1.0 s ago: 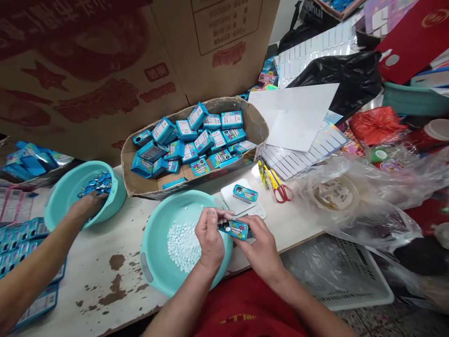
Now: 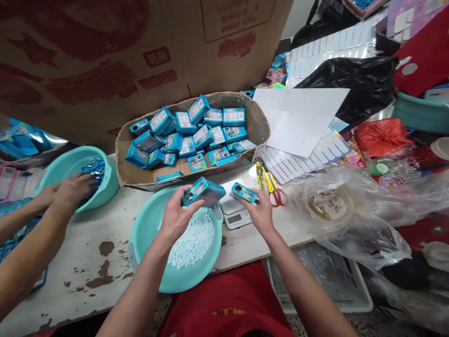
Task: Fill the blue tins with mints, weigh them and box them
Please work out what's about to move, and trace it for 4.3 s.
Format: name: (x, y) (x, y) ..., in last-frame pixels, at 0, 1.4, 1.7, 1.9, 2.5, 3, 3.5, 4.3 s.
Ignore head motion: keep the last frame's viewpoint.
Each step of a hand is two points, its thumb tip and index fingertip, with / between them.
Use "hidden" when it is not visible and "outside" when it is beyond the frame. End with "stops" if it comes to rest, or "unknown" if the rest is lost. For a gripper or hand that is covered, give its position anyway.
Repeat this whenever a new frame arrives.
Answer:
blue mint tin: (203, 193) (209, 258) (210, 263) (206, 268) (255, 248) (262, 240) (261, 238) (264, 237)
handful of white mints: hidden (190, 244) (193, 247) (190, 242) (211, 199) hidden hidden hidden
left hand: (204, 201)/(198, 189) (186, 228)/(192, 234) (193, 229)/(196, 233) (189, 228)/(192, 230) (220, 204)/(219, 203) (228, 188)/(234, 186) (234, 188)/(238, 189) (226, 188)/(227, 187)
right hand: (242, 197)/(247, 190) (203, 266)/(211, 253) (205, 271)/(211, 256) (205, 281)/(210, 261) (254, 259)/(257, 246) (262, 249)/(265, 239) (260, 245)/(263, 236) (262, 244)/(267, 236)

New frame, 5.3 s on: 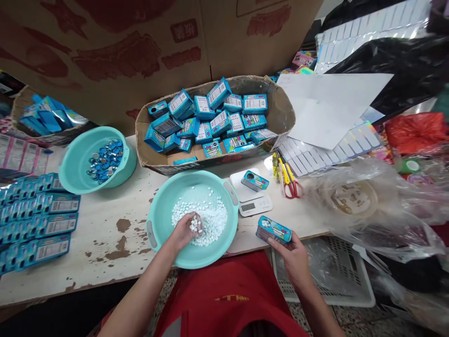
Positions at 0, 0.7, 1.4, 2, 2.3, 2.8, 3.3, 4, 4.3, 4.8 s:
blue mint tin: (255, 182) (255, 182) (255, 182) (255, 182) (255, 182) (255, 182) (255, 182) (247, 171) (142, 190) (132, 220)
blue mint tin: (274, 231) (277, 230) (287, 221) (282, 217) (282, 221) (280, 227) (284, 227) (287, 225) (302, 217) (254, 185)
handful of white mints: (196, 225) (215, 196) (250, 163) (247, 160) (218, 181) (208, 207) hidden hidden hidden hidden
left hand: (197, 215)/(199, 221) (214, 175)/(215, 191) (248, 143)/(246, 158) (247, 144)/(245, 157) (225, 167)/(223, 170) (217, 194)/(214, 198) (252, 178)/(250, 178) (242, 177)/(240, 175) (137, 204)/(134, 203) (129, 219)/(132, 227)
right hand: (270, 238)/(276, 231) (274, 236)/(277, 230) (284, 226)/(287, 222) (278, 222)/(282, 218) (279, 225)/(283, 221) (276, 231)/(281, 227) (281, 232)/(284, 226) (283, 230)/(287, 224) (292, 220)/(297, 215) (251, 190)/(260, 179)

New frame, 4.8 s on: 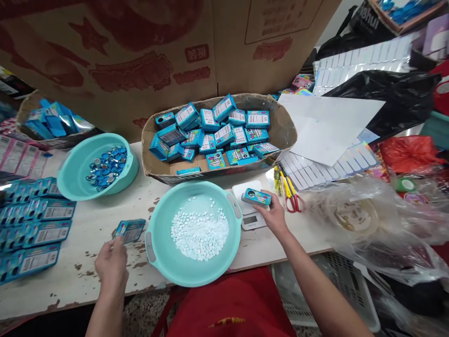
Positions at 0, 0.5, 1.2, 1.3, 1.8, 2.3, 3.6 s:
blue mint tin: (257, 198) (257, 196) (257, 196) (257, 196) (257, 196) (257, 196) (208, 185)
left hand: (129, 229)/(130, 238) (217, 227)/(213, 231) (247, 196)/(251, 199) (247, 195)/(252, 197) (248, 193)/(256, 193) (243, 182)/(238, 179) (209, 195)/(197, 177)
right hand: (255, 203)/(263, 192) (279, 237)/(282, 232) (289, 239)/(289, 236) (290, 239)/(290, 235) (291, 241)/(290, 237) (288, 245)/(288, 241) (269, 240)/(272, 234)

